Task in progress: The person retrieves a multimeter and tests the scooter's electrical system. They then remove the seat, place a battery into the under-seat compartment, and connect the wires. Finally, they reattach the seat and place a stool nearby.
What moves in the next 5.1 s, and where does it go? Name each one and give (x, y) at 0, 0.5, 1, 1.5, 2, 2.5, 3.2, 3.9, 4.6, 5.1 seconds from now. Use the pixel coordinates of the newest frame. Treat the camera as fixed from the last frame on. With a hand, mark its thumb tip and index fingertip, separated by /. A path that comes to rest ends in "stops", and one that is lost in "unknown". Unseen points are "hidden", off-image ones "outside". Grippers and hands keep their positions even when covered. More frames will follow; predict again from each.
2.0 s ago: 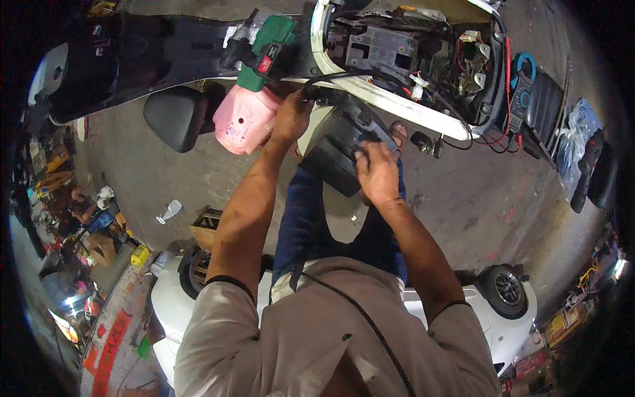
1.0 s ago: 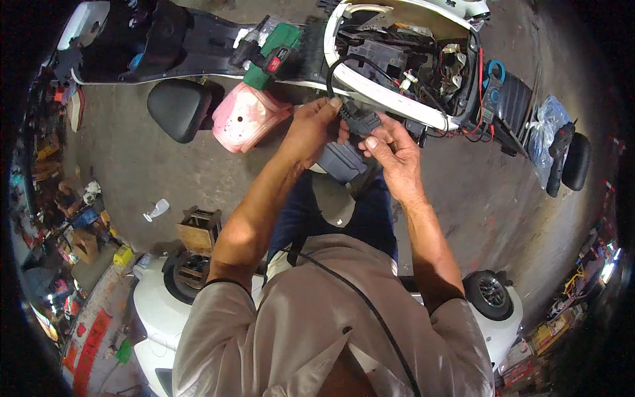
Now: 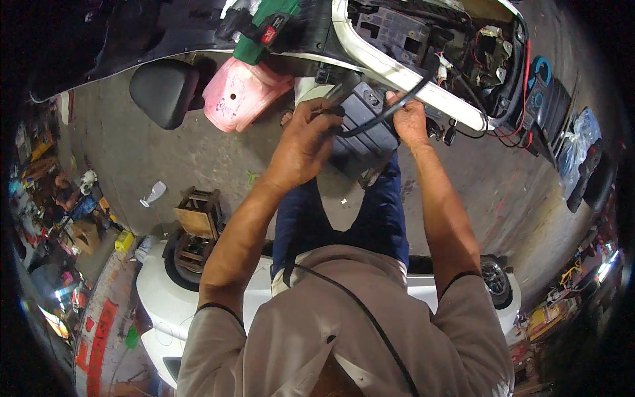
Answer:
dark grey battery pack: (361, 134) (364, 133) (366, 132) (351, 125) (364, 135) (348, 131) (349, 133) (346, 131) (347, 133) (352, 134)
black power cable with plug: (352, 131) (380, 152) (372, 139) (383, 140) (322, 75) (308, 46) (311, 46) (312, 52) (307, 55) (306, 59)
left hand: (327, 140)/(340, 122) (352, 131)/(347, 107) (362, 140)/(369, 113) (394, 162)/(398, 146) (362, 95)/(356, 97) (358, 86)/(350, 84) (357, 84)/(350, 86) (358, 88)/(350, 90) (356, 86)/(348, 86) (351, 89)/(346, 87)
right hand: (389, 94)/(390, 96) (388, 95)/(388, 88) (388, 95)/(386, 95) (384, 96)/(384, 91) (386, 93)/(386, 87) (378, 96)/(380, 85) (375, 95)/(374, 89) (372, 93)/(374, 89) (376, 91)/(377, 90) (369, 95)/(375, 88)

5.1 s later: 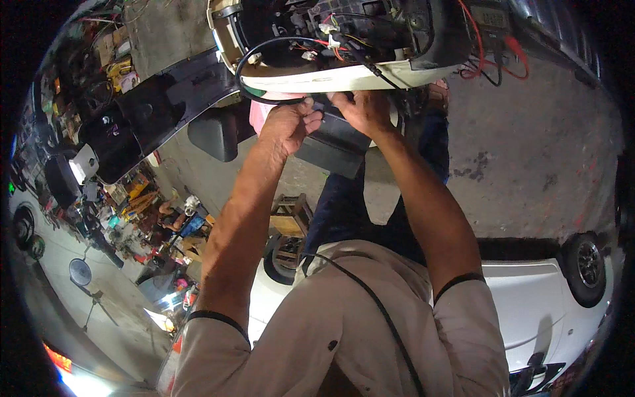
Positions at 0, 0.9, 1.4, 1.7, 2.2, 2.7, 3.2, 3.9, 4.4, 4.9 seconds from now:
dark grey battery pack: (332, 137) (332, 136) (326, 137) (320, 141) (329, 142) (330, 142) (335, 136) stops
black power cable with plug: (254, 97) (258, 96) (267, 99) (280, 93) (289, 93) (293, 93) (250, 97) stops
left hand: (309, 98)/(308, 96) (309, 98)/(310, 96) (313, 96)/(316, 96) (320, 97)/(322, 89) (328, 98)/(324, 87) (328, 97)/(327, 87) (272, 140)/(260, 124) (262, 155)/(265, 146) (305, 162)/(307, 152) (235, 73)/(243, 60)
right hand: (330, 94)/(341, 80) (332, 96)/(342, 82) (322, 105)/(328, 81) (324, 103)/(327, 82) (336, 103)/(340, 82) (342, 106)/(353, 85) (463, 171)/(464, 167) unknown

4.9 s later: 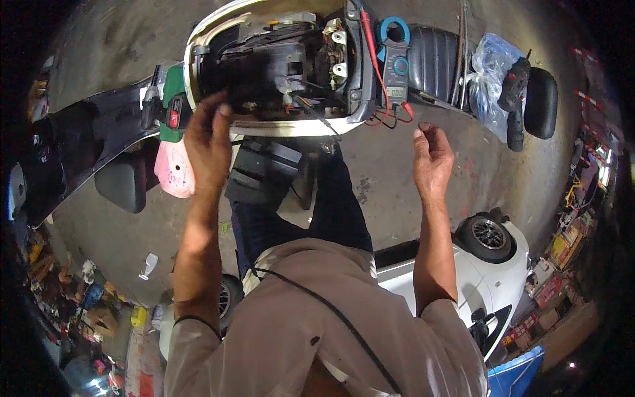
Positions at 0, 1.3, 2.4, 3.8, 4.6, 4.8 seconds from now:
red multimeter probe: (368, 38) (357, 86) (292, 188) (335, 111) (326, 120) (315, 119)
white wire connector: (287, 97) (287, 97) (287, 97) (300, 89) stops
left hand: (222, 109)/(224, 99) (339, 59)/(331, 42) (265, 165)/(278, 158) (301, 87)/(303, 82) stops
right hand: (420, 131)/(422, 127) (346, 127)/(343, 124) (370, 175)/(366, 175) (321, 130)/(321, 112) (323, 130)/(327, 117) (316, 127)/(320, 118)

